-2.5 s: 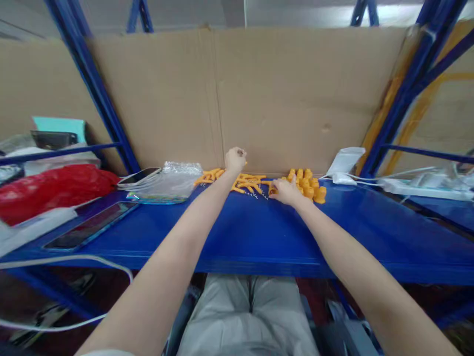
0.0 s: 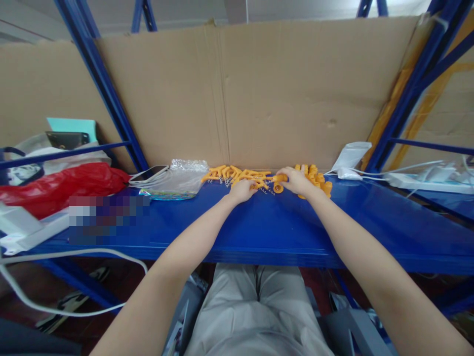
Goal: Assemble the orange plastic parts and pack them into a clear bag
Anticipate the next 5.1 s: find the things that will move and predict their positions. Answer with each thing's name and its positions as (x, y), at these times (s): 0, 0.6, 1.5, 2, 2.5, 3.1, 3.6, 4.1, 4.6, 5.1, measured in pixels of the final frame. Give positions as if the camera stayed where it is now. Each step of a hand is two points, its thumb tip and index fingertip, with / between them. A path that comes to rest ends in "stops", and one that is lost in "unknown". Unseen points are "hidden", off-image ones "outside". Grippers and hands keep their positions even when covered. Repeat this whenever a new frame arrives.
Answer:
orange T-handle with metal corkscrew spiral: (252, 186) (248, 184) (253, 182) (254, 184) (255, 181) (254, 180) (254, 180) (254, 180) (254, 180) (254, 173)
orange plastic corkscrew sleeve: (281, 178) (281, 179) (277, 181) (275, 182) (273, 180) (273, 179) (272, 179) (272, 180) (271, 180) (261, 185)
left hand: (256, 190)/(257, 188) (250, 186)/(249, 182) (250, 186)/(250, 182) (256, 187)/(257, 184) (252, 185)/(254, 180) (252, 184)/(253, 179) (252, 182)/(253, 178) (251, 183)/(253, 179) (251, 182)/(252, 178) (248, 176)/(257, 171)
right hand: (280, 181)/(275, 176) (282, 181)/(274, 177) (278, 185)/(270, 179) (277, 185)/(266, 179) (276, 184)/(271, 173) (274, 185)/(272, 176) (274, 179)/(270, 176) (273, 180)/(273, 182) (274, 174)/(271, 174) (280, 186)/(276, 185)

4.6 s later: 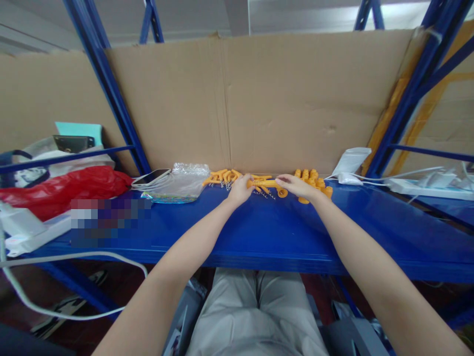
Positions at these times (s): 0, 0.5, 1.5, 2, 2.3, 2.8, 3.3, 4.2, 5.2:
orange T-handle with metal corkscrew spiral: (255, 184) (255, 178) (266, 183) (268, 179) stops
orange plastic corkscrew sleeve: (272, 184) (263, 189) (272, 188) (275, 190) (277, 190) (277, 190) (273, 188) stops
orange T-handle with metal corkscrew spiral: hidden hidden hidden hidden hidden (255, 171) (246, 170) (254, 193) (254, 195)
left hand: (252, 186)/(253, 182) (249, 180)/(258, 176) (263, 186)/(270, 186) (256, 187)/(263, 188) (262, 188)/(263, 187) (256, 171)/(259, 169) (249, 168)/(250, 170) (262, 193)/(252, 198) (261, 198)/(253, 200)
right hand: (275, 179)/(272, 179) (281, 190)/(277, 189) (273, 190)/(267, 184) (275, 187)/(269, 185) (281, 188)/(272, 189) (278, 190)/(271, 188) (279, 189)/(271, 186) (282, 188)/(277, 185) unknown

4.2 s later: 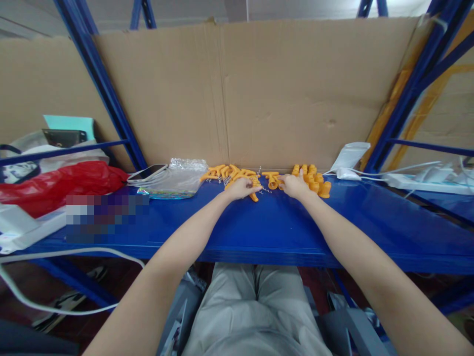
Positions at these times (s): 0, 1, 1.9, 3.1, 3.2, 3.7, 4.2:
orange plastic corkscrew sleeve: hidden hidden hidden (286, 178) (286, 178) (282, 180) (277, 184)
left hand: (260, 188)/(250, 193) (259, 194)/(251, 195) (259, 193)/(253, 196) (260, 194)/(257, 198) (261, 195)/(257, 199) (260, 194)/(256, 198) (257, 188)/(256, 184)

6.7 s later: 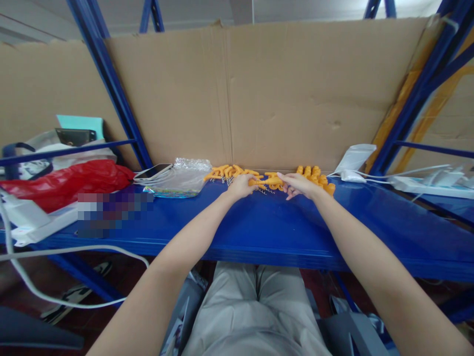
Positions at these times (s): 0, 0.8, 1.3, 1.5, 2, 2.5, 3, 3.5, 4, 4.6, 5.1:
orange T-handle with metal corkscrew spiral: (256, 183) (256, 181) (256, 181) (256, 181) (256, 181) (256, 182) (244, 166) (267, 162) (282, 170) (281, 175) (279, 178)
orange plastic corkscrew sleeve: (275, 182) (275, 181) (275, 181) (275, 181) (275, 181) (276, 182) (258, 180) (271, 178) (285, 181) (281, 184) (281, 185)
left hand: (256, 186)/(256, 180) (256, 184)/(258, 180) (256, 184)/(258, 181) (256, 184)/(258, 180) (256, 184)/(258, 179) (256, 184)/(258, 180) (243, 172)/(248, 167) (261, 168)/(270, 164) (278, 174)/(283, 175) (277, 175)/(284, 172) (277, 187)/(276, 184)
right hand: (274, 173)/(274, 181) (275, 171)/(275, 184) (274, 172)/(275, 185) (276, 171)/(275, 182) (274, 170)/(277, 185) (277, 170)/(279, 187) (294, 169)/(289, 171) (300, 168)/(296, 169) (303, 168)/(298, 168) (302, 172)/(298, 175) (294, 181)/(292, 181)

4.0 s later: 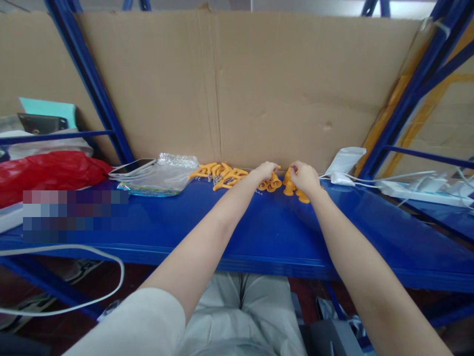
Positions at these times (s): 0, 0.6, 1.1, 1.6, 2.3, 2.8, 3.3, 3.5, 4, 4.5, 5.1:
orange T-handle with metal corkscrew spiral: hidden hidden hidden hidden hidden hidden hidden (247, 163) (249, 186) (252, 190) (239, 179)
orange plastic corkscrew sleeve: hidden hidden hidden hidden hidden hidden (289, 177) (289, 173) (270, 187) (271, 193) (281, 178)
left hand: (268, 175)/(274, 175) (268, 175)/(275, 173) (266, 188)/(266, 184) (264, 186)/(266, 186) (244, 183)/(250, 184) (244, 183)/(247, 186) unknown
right hand: (293, 169)/(288, 169) (292, 173)/(288, 176) (284, 182)/(283, 182) (282, 183)/(282, 184) (278, 184)/(280, 182) (283, 185)/(280, 181) (286, 178)/(286, 174) (286, 173)/(288, 168) (266, 186)/(267, 182) (266, 196)/(270, 196) (281, 182)/(273, 177)

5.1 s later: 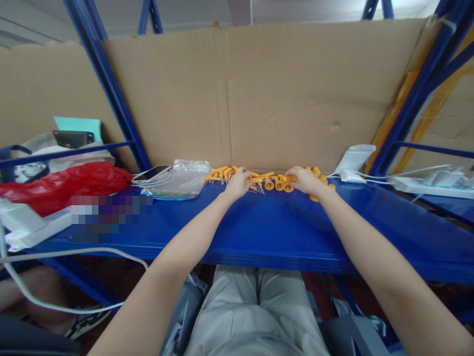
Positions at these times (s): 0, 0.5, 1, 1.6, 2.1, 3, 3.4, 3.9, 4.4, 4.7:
orange plastic corkscrew sleeve: (290, 178) (285, 182) (277, 182) stops
right hand: (290, 182)/(283, 178) (284, 186)/(276, 181) (277, 187)/(268, 177) (277, 185)/(267, 179) (276, 184)/(267, 181) (279, 186)/(273, 175) (277, 178)/(276, 179) (274, 184)/(279, 184) (275, 184)/(280, 184) (275, 181)/(283, 188)

